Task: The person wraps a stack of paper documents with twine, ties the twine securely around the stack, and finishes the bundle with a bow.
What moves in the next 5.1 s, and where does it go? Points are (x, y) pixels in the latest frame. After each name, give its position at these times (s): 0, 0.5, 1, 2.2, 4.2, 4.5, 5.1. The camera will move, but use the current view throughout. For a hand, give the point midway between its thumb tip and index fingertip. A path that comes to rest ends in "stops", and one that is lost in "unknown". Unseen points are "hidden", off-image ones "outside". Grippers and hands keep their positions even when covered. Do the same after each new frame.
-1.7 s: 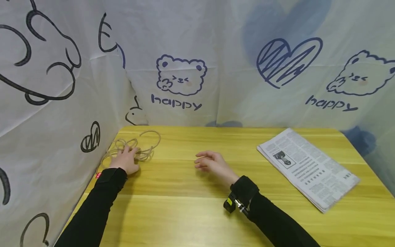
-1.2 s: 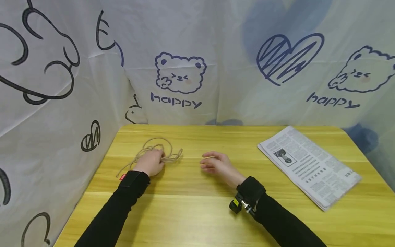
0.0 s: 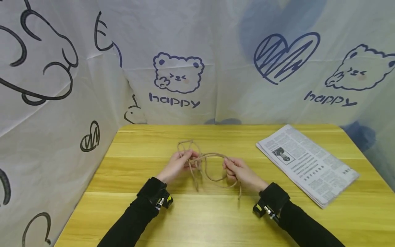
tan twine: (206, 161) (207, 162) (206, 163) (205, 165) hidden (217, 165) (217, 156)
left hand: (195, 152) (165, 151) (138, 152) (180, 152) (183, 158) (199, 159) (181, 151)
right hand: (221, 163) (251, 148) (279, 149) (225, 173) unknown

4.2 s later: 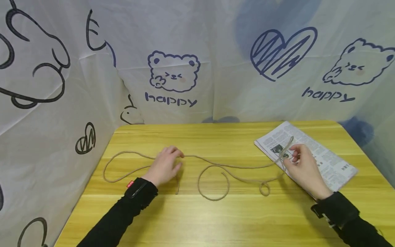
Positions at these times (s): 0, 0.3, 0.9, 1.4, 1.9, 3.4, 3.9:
tan twine: hidden (215, 164) (215, 156) (211, 163) (214, 167) (219, 155) (217, 155)
left hand: (180, 157) (197, 158) (179, 151) (165, 150) (196, 164) (166, 164) (165, 161)

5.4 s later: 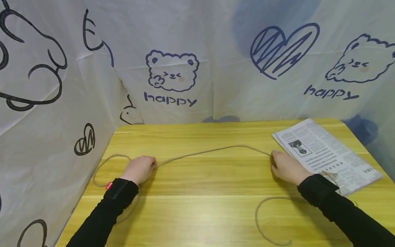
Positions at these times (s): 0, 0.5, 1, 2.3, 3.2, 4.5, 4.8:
tan twine: (216, 150) (219, 143) (218, 164) (221, 162) stops
stack of folded newspapers: (327, 156) (327, 156) (327, 156) (320, 157) (319, 155) (256, 119) (242, 138)
left hand: (157, 164) (168, 165) (156, 167) (226, 169) (224, 167) (226, 140) (222, 139)
right hand: (265, 161) (277, 160) (284, 170) (331, 150) (334, 144) (269, 126) (251, 137)

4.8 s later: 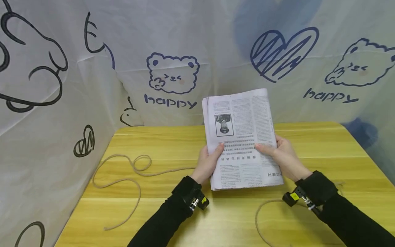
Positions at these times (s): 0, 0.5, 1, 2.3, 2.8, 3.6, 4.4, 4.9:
tan twine: (185, 169) (185, 169) (185, 169) (185, 169) (185, 169) (186, 178) (184, 177) (208, 142)
stack of folded newspapers: (242, 141) (227, 155) (221, 167) (222, 172) (226, 174) stops
left hand: (222, 142) (208, 152) (199, 167) (191, 168) (179, 165) (134, 178) (180, 136) unknown
right hand: (252, 140) (244, 151) (240, 165) (246, 167) (259, 167) (302, 181) (303, 183) (299, 183)

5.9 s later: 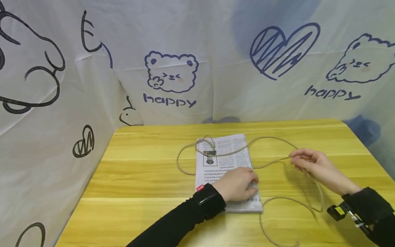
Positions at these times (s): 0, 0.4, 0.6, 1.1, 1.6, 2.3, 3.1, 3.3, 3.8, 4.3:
tan twine: (230, 153) (230, 153) (231, 154) (240, 163) (222, 180) (223, 181) (222, 181) (222, 179) (223, 168) (224, 180)
left hand: (252, 183) (263, 199) (264, 200) (226, 168) (135, 151) (190, 186) (181, 184) (170, 177) (140, 164) (159, 162)
right hand: (286, 157) (285, 152) (285, 151) (284, 146) (275, 150) (255, 147) (250, 151) (261, 149) (312, 147) (301, 159)

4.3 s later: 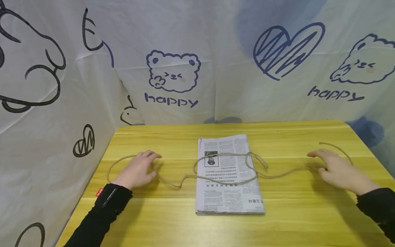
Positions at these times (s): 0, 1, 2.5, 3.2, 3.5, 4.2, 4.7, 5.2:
tan twine: (225, 181) (224, 171) (226, 169) (225, 168) (225, 168) (224, 164) stops
left hand: (160, 162) (194, 165) (196, 163) (195, 164) (195, 164) (191, 163) (190, 164) (177, 156)
right hand: (304, 160) (249, 166) (249, 165) (246, 168) (246, 170) (258, 166) (266, 176) (261, 179)

